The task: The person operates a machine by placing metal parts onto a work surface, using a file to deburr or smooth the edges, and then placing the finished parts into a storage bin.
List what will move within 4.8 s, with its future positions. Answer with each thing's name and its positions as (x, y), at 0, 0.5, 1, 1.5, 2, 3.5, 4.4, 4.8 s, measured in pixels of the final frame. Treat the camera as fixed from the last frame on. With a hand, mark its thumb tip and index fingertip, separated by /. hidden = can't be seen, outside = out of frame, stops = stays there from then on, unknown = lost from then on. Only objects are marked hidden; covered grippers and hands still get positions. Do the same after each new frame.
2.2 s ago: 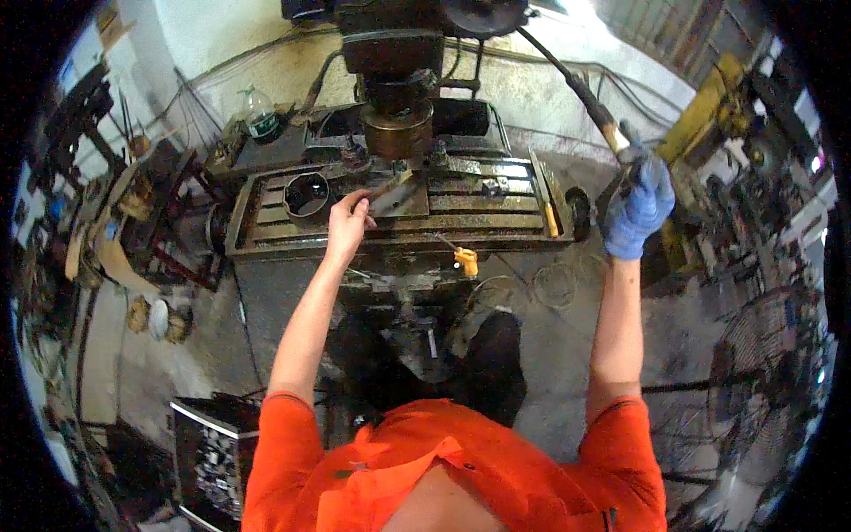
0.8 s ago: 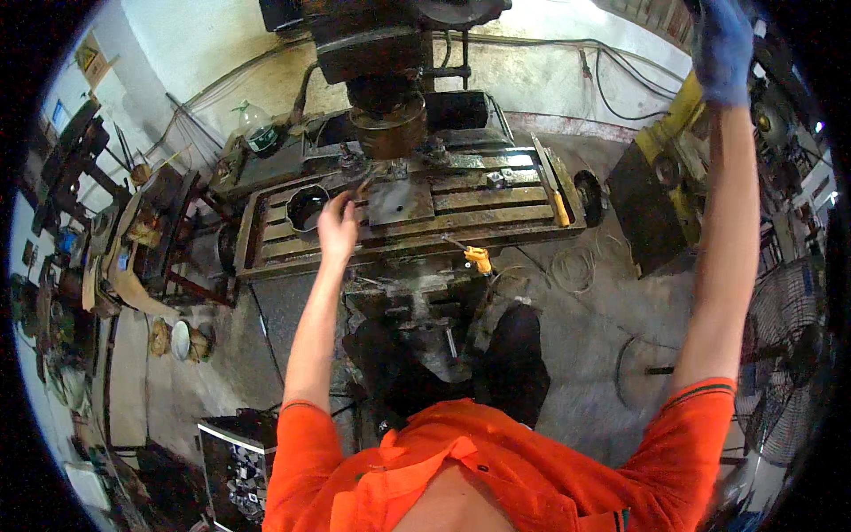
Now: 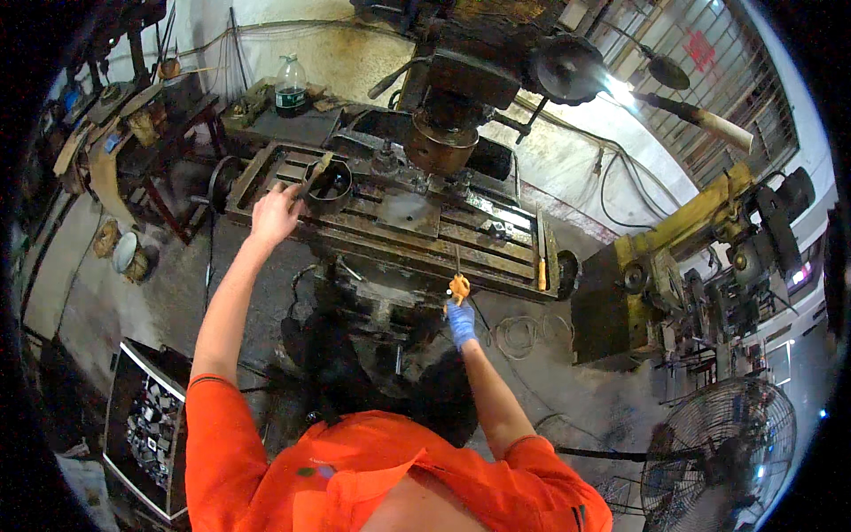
yellow air blow gun: (459, 287) (455, 254) (431, 225) (341, 337) (370, 330) (453, 251) (457, 291) (457, 291)
left hand: (302, 202)/(302, 186) (236, 228)/(231, 221) (243, 254)/(246, 244) (284, 282)/(292, 281) (150, 397)/(144, 378) (367, 217)/(358, 213) (420, 197)/(420, 188) (416, 191)/(408, 180)
right hand: (452, 299)/(451, 303) (456, 276)/(474, 273) (435, 247)/(450, 249) (364, 345)/(381, 338) (383, 350)/(397, 341) (456, 283)/(465, 281) (481, 311)/(487, 305) (716, 174)/(710, 154)

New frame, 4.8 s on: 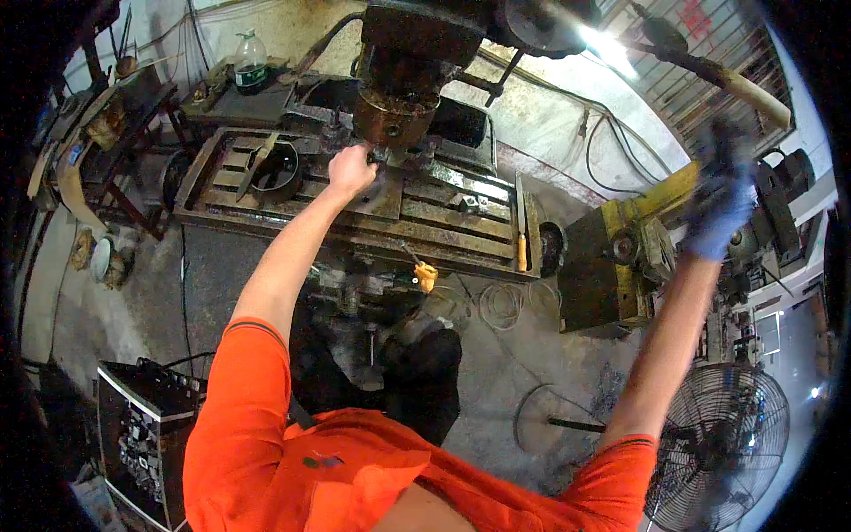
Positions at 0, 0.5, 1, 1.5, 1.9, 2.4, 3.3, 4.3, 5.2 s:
machine feed lever: (711, 73) (660, 156) (644, 159) (637, 173) (629, 161) (628, 164) (651, 155) (715, 86) (715, 86)
yellow air blow gun: (424, 275) (424, 275) (424, 275) (424, 275) (424, 275) (424, 275) (424, 275) (424, 275) (414, 194)
small square metal part: hidden hidden hidden hidden hidden hidden (150, 268) (279, 223) (301, 239)
left hand: (383, 165)/(375, 153) (385, 165)/(372, 157) (382, 165)/(374, 153) (212, 260)/(212, 243) (117, 384)/(111, 380) (132, 392)/(132, 388) (130, 268)/(139, 257) (267, 215)/(273, 215) (297, 233)/(297, 233)
right hand: (743, 165)/(735, 138) (735, 243)/(702, 211) (677, 229)/(669, 240) (657, 235)/(663, 223) (644, 233)/(653, 225) (644, 228)/(650, 220) (694, 216)/(691, 200) (449, 285)/(449, 283) (414, 216)/(433, 219)

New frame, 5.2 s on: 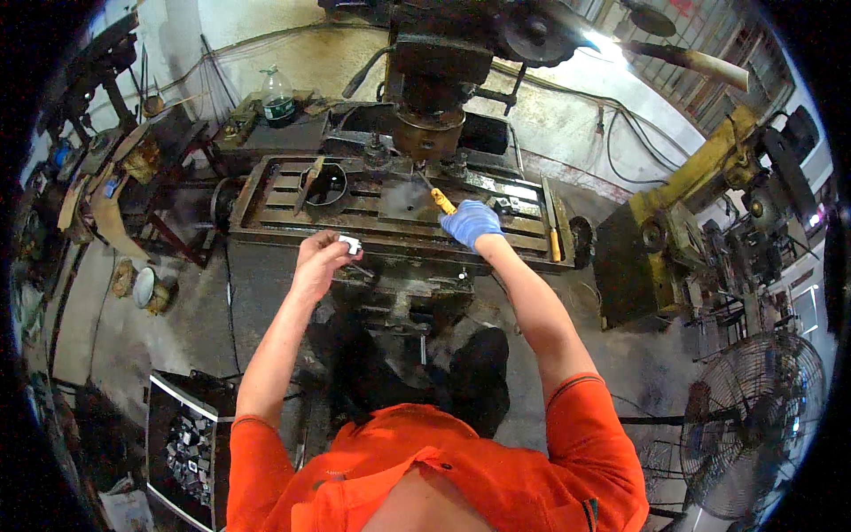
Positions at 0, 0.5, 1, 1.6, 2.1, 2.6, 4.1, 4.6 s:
wooden-handled brush: (308, 184) (308, 184) (308, 184) (308, 184) (308, 184) (308, 183) (397, 194) (399, 191)
machine feed lever: (675, 56) (675, 56) (675, 56) (686, 62) (634, 126) (625, 131) (610, 145) (602, 148)
yellow air blow gun: (441, 201) (492, 237) (465, 274) stops
small square metal part: (350, 246) (402, 189) (414, 173) (419, 170) (412, 172) stops
left hand: (344, 243)/(344, 244) (397, 197)/(398, 188) (412, 185)/(407, 174) (417, 180)/(402, 167) (411, 180)/(396, 177) (309, 202)/(302, 172) (379, 201)/(383, 196) (380, 200)/(383, 193)
right hand: (444, 220)/(461, 221) (484, 263)/(495, 263) (462, 275)/(469, 273) (745, 83)/(740, 58) (687, 184)/(666, 175) (684, 192)/(659, 181) (663, 214)/(638, 211) (650, 217)/(626, 212)

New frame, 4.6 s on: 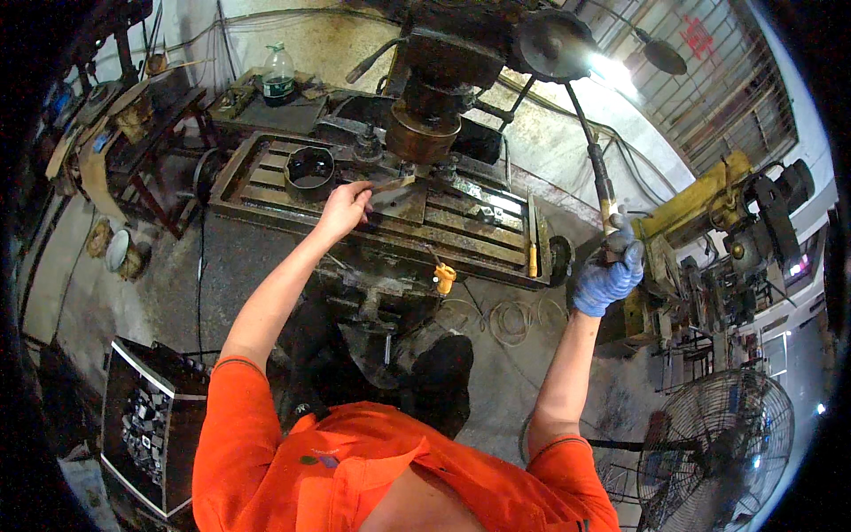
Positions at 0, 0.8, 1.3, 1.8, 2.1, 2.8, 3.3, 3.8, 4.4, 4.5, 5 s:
wooden-handled brush: (388, 185) (406, 177) (399, 173) (347, 167) (299, 156) (298, 166) stops
machine feed lever: (598, 173) (629, 159) (665, 127) (685, 91) (677, 79) stops
yellow air blow gun: (444, 277) (444, 277) (444, 277) (444, 277) (444, 277) (461, 256) (415, 191) (460, 289) (435, 306) (431, 307) (364, 341)
small square metal part: hidden hidden hidden hidden hidden hidden hidden hidden hidden (136, 381) (120, 318)
left hand: (368, 192)/(372, 185) (385, 189)/(384, 181) (387, 183)/(388, 175) (337, 178)/(338, 168) (294, 174)/(290, 162) (174, 275)/(171, 261) (119, 330)/(112, 314) (141, 388)/(129, 372) (144, 379)/(137, 368) (138, 382)/(131, 375) (120, 310)/(124, 310)
right hand: (637, 246)/(613, 238) (681, 226)/(656, 210) (727, 163)/(722, 140) (747, 123)/(746, 106) (536, 264)/(530, 265) (443, 273)/(459, 258) (412, 209)/(429, 207) (468, 310)/(484, 309) (436, 329)/(452, 330) (431, 331)/(447, 332) (368, 364)/(384, 344)

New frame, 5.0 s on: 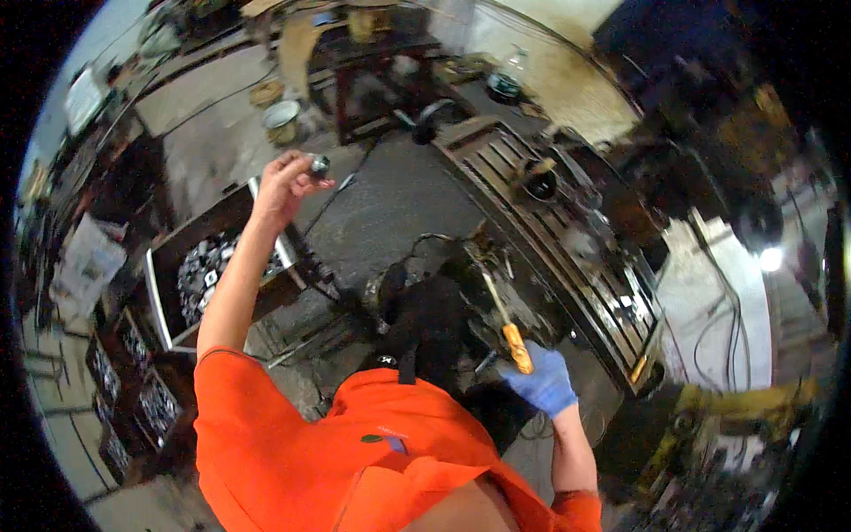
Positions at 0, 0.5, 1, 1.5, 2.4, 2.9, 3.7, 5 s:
machine feed lever: (811, 296) (811, 296) (811, 296) (811, 296) (762, 328) (757, 329) (753, 329) (742, 342)
yellow air blow gun: (516, 346) (604, 335) (575, 338) stops
small square metal part: (318, 166) (572, 245) (599, 238) (596, 229) (598, 234) (598, 234) (605, 236) (605, 236)
left hand: (310, 159)/(312, 163) (562, 250)/(565, 243) (588, 243)/(594, 239) (588, 235)/(588, 218) (592, 238)/(582, 225) (593, 237)/(582, 226) (563, 234)/(568, 224) (268, 224)/(263, 222)
right hand: (502, 365)/(520, 358) (587, 348)/(589, 348) (571, 337)/(574, 341) (753, 354)/(760, 345) (761, 388)/(757, 379) (749, 398)/(752, 390) (744, 398)/(740, 379) (731, 389)/(741, 385)

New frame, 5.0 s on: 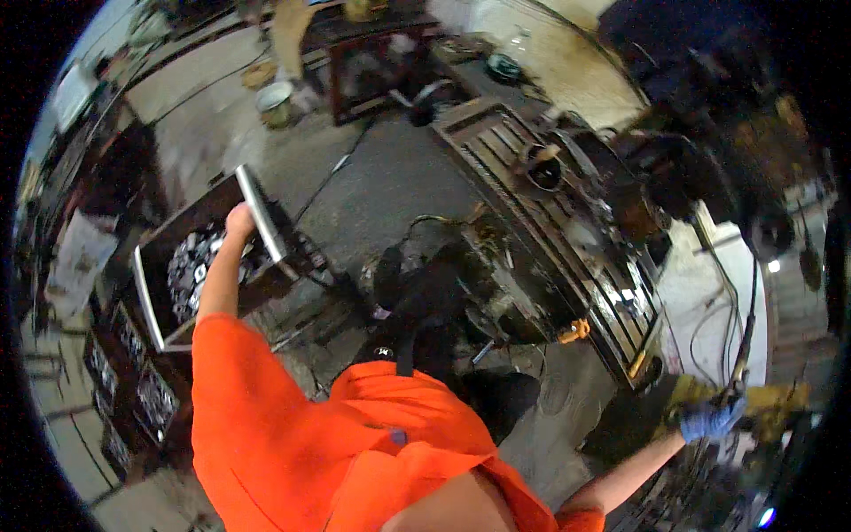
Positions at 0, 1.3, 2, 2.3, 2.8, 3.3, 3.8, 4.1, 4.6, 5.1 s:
machine feed lever: (743, 346) (814, 325) (814, 325) (814, 325) (814, 325) (814, 325) (814, 325) (814, 325) (777, 333) (761, 335)
yellow air blow gun: (574, 331) (574, 331) (600, 310) (605, 256) (563, 325) (614, 319) (572, 326) stops
small square metal part: hidden (334, 112) (387, 113) (416, 143) (539, 242) (590, 226) (598, 223) stops
left hand: (255, 213)/(251, 211) (326, 99)/(332, 100) (375, 105)/(379, 107) (416, 126)/(414, 137) (540, 240)/(538, 242) (582, 233)/(587, 226) (591, 230)/(596, 224) (592, 227)/(588, 211) stops
right hand: (728, 390)/(738, 387) (652, 367)/(656, 364) (587, 324)/(600, 322) (598, 272)/(604, 284) (558, 348)/(569, 357) (606, 329)/(607, 322) (579, 351)/(583, 350) (706, 374)/(712, 364) (772, 412)/(770, 393) (750, 415)/(738, 399)

